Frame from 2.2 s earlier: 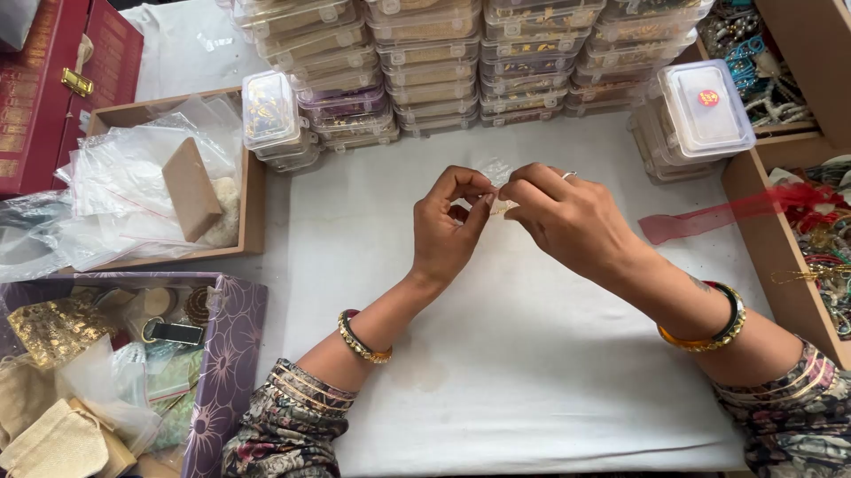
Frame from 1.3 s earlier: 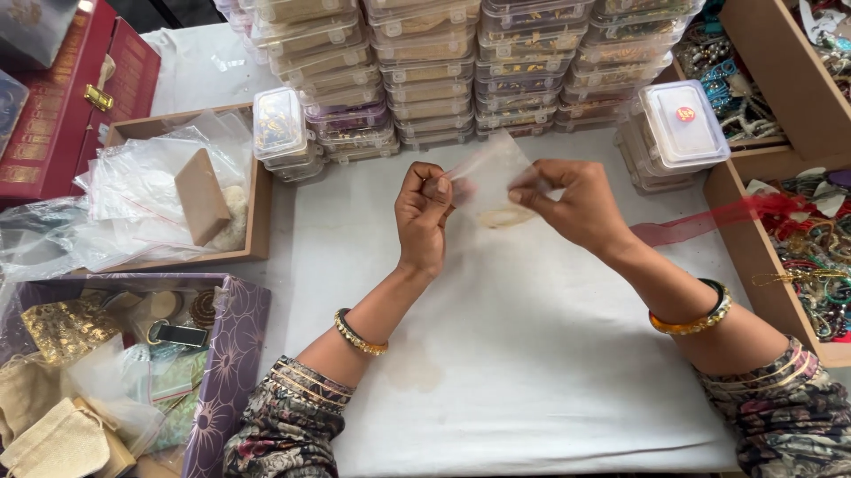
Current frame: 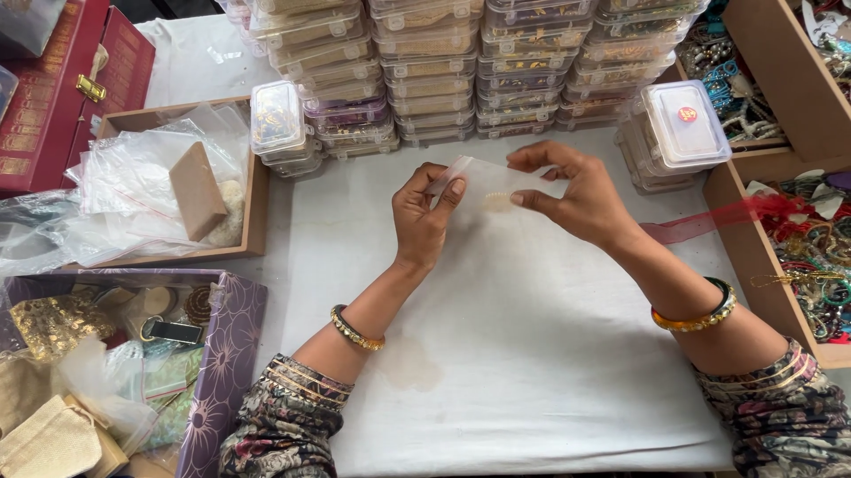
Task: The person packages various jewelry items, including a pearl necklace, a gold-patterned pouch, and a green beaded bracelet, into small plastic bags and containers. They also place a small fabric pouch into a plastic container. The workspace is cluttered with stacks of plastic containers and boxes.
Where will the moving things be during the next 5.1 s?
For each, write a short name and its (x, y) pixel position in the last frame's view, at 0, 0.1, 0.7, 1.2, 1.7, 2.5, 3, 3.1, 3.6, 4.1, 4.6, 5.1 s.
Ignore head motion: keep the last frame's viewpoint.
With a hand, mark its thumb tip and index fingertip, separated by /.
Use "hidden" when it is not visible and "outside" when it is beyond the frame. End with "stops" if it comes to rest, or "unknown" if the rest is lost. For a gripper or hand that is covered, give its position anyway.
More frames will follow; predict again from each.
small clear zip bag with pearl necklace: (495, 186) (487, 182) (481, 172) (503, 181) (477, 174) (487, 173) (482, 166) (485, 166) (492, 196) (486, 216) (485, 219) (502, 215)
left hand: (462, 181)/(462, 183) (462, 181)/(461, 183) (454, 178)/(454, 182) (463, 189)/(479, 187) (449, 178)/(447, 158) (454, 183)/(461, 166) (462, 192)/(464, 164) (466, 190)/(467, 164) (464, 179)/(465, 179) (484, 193)/(477, 172) (490, 200)/(474, 190) (506, 213)/(502, 206)
right hand: (512, 195)/(513, 165) (519, 187)/(524, 178) (513, 189)/(527, 130) (529, 174)/(536, 152) (511, 193)/(529, 156) (528, 173)/(540, 164) (516, 190)/(517, 164) (518, 187)/(519, 158) (520, 190)/(524, 185) (495, 230)/(494, 218) (492, 228)/(491, 217) (496, 214)/(500, 202)

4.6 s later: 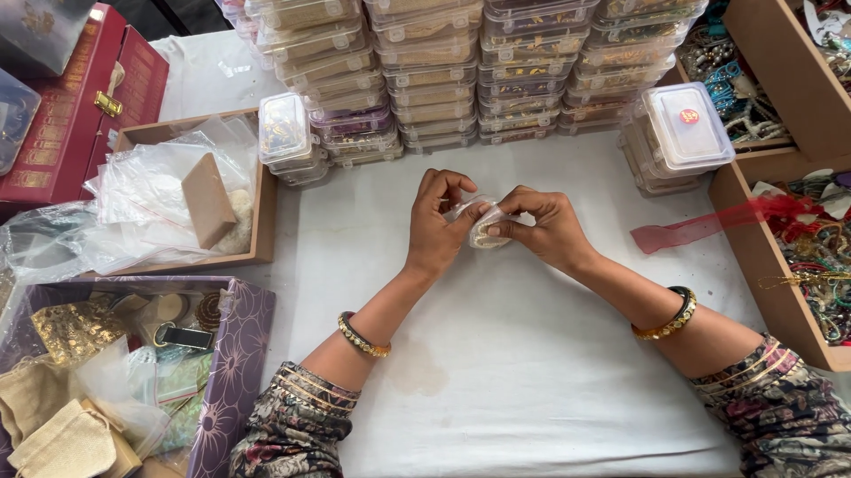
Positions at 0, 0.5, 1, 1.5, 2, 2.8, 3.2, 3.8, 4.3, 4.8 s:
small clear zip bag with pearl necklace: (484, 223) (501, 220) (503, 221) (498, 216) (488, 210) (490, 214) (492, 219) (490, 225) (484, 219) (485, 219)
left hand: (489, 205)/(473, 195) (505, 217)/(501, 210) (485, 206)/(484, 219) (488, 205)/(486, 211) (476, 197)/(478, 196) (477, 196)/(487, 187) (483, 202)/(491, 199) (484, 202)/(481, 211) (482, 196)/(481, 204) (483, 203)/(475, 206)
right hand: (492, 232)/(490, 221) (496, 218)/(499, 206) (503, 226)/(496, 188) (492, 226)/(492, 193) (493, 223)/(497, 200) (503, 205)/(505, 202) (504, 202)/(503, 203) (493, 219)/(493, 200) (486, 233)/(488, 221) (492, 227)/(492, 216)

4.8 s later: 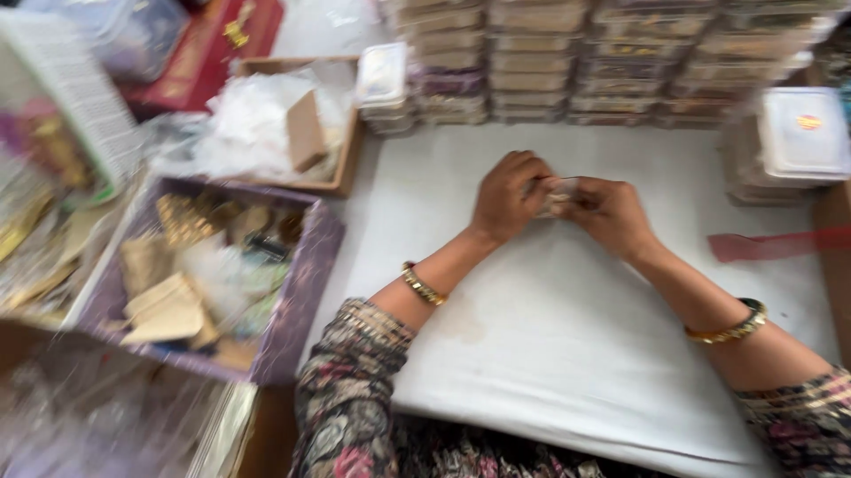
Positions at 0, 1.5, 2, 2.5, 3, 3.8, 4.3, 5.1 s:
small clear zip bag with pearl necklace: (555, 199) hidden hidden (576, 191) (562, 211) (561, 207) (560, 213) (642, 150)
gold-patterned sheer pouch: (19, 232) (19, 232) (19, 232) (19, 232) (19, 232) (19, 232) (6, 253) (552, 209)
beige fabric pouch: (146, 260) (146, 260) (146, 260) (145, 265) (65, 189) (173, 311) stops
left hand: (557, 181)/(547, 183) (161, 418)/(128, 383) (167, 387)/(165, 378) (138, 281)/(118, 287) (46, 182)/(13, 192) (113, 257)/(96, 248) (116, 256)/(88, 253) (509, 261)/(521, 248)

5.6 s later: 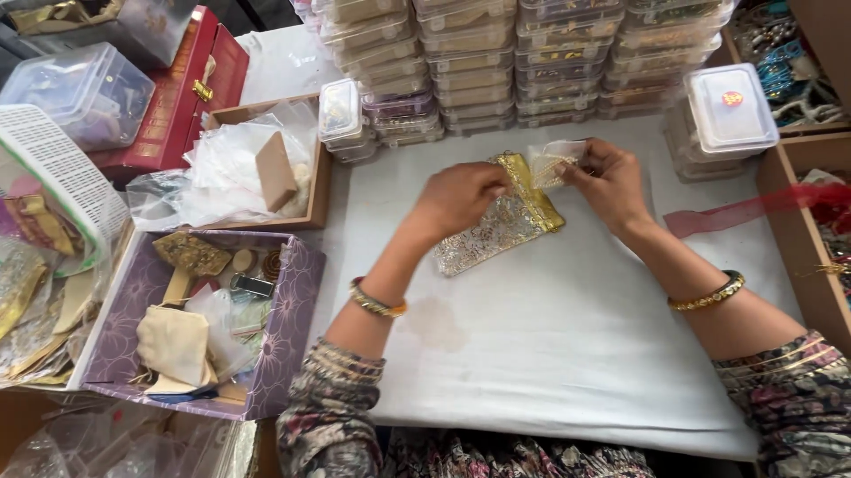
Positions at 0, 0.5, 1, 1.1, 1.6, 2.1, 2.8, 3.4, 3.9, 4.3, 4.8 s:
small clear zip bag with pearl necklace: (553, 163) (559, 162) (552, 160) (547, 163) (537, 188) (550, 170) hidden hidden hidden hidden hidden
gold-patterned sheer pouch: (499, 219) (500, 215) (491, 201) (490, 199) (471, 191) (480, 191) (462, 201) (495, 178) (466, 202) (505, 193) (508, 202)
left hand: (501, 192)/(504, 191) (520, 191)/(522, 187) (512, 192)/(519, 188) (510, 190)/(518, 185) (514, 176)/(509, 172) (526, 188)/(522, 184) (547, 258)/(545, 230) (511, 189)/(506, 186) (487, 179)/(489, 181) (506, 185)/(506, 180) (503, 196)/(503, 190)
right hand: (560, 166)/(562, 157) (562, 165)/(564, 156) (557, 165)/(560, 149) (553, 169)/(556, 152) (538, 198)/(534, 173) (549, 180)/(548, 164) (545, 206)/(533, 170) (535, 225)/(525, 147) (544, 217)/(556, 158) (549, 194)/(559, 145) (541, 193)/(533, 168)

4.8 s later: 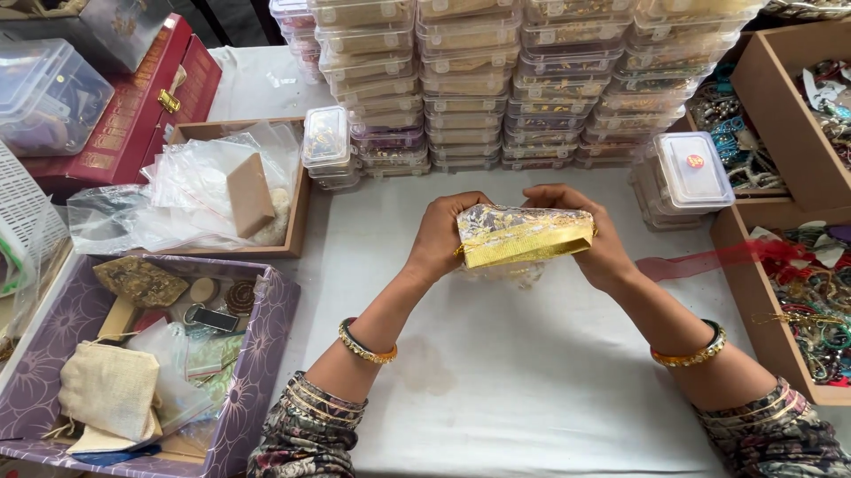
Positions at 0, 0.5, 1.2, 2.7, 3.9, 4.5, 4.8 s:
gold-patterned sheer pouch: (523, 239) (528, 243) (508, 247) (515, 201) (518, 221) (510, 248) (507, 252)
left hand: (499, 229)/(498, 223) (499, 248)/(496, 242) (468, 229)/(477, 209) (479, 207)/(485, 191) (500, 238)/(500, 200) (464, 233)/(466, 228) (439, 239)/(465, 241)
right hand: (535, 228)/(528, 204) (537, 229)/(531, 218) (537, 223)/(535, 196) (541, 214)/(558, 168) (555, 206)/(554, 196) (557, 225)/(547, 218) (564, 234)/(544, 232)

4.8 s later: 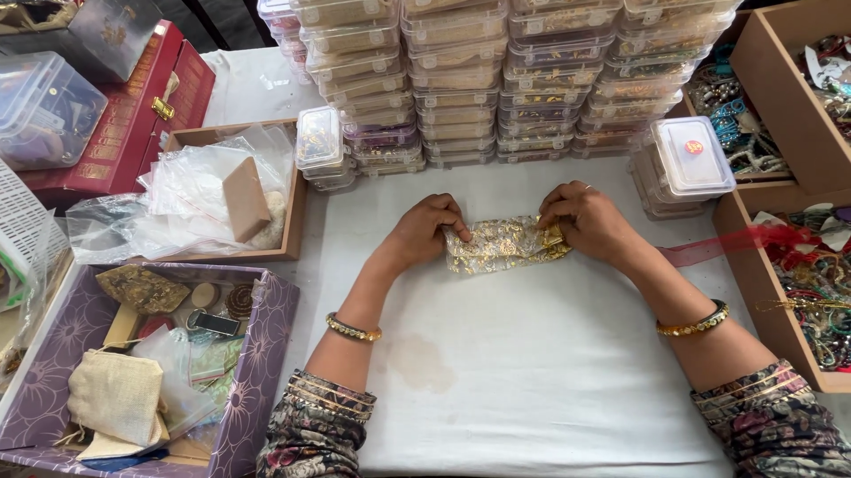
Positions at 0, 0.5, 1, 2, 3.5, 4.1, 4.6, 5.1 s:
gold-patterned sheer pouch: (505, 246) (504, 245) (517, 259) (518, 241) (506, 229) (503, 230) (512, 217) (511, 225)
left hand: (437, 235)/(463, 236) (476, 246)/(475, 240) (492, 289)/(532, 232) (504, 261)/(523, 203) (496, 223)/(509, 223) (492, 214)/(499, 204) (506, 226)/(501, 195) (507, 227)/(504, 202)
right hand: (563, 225)/(542, 224) (539, 241)/(542, 214) (540, 215)/(544, 196) (533, 216)/(539, 174) (519, 251)/(515, 229) (530, 237)/(520, 227) (524, 228)/(527, 205) (525, 227)/(529, 204)

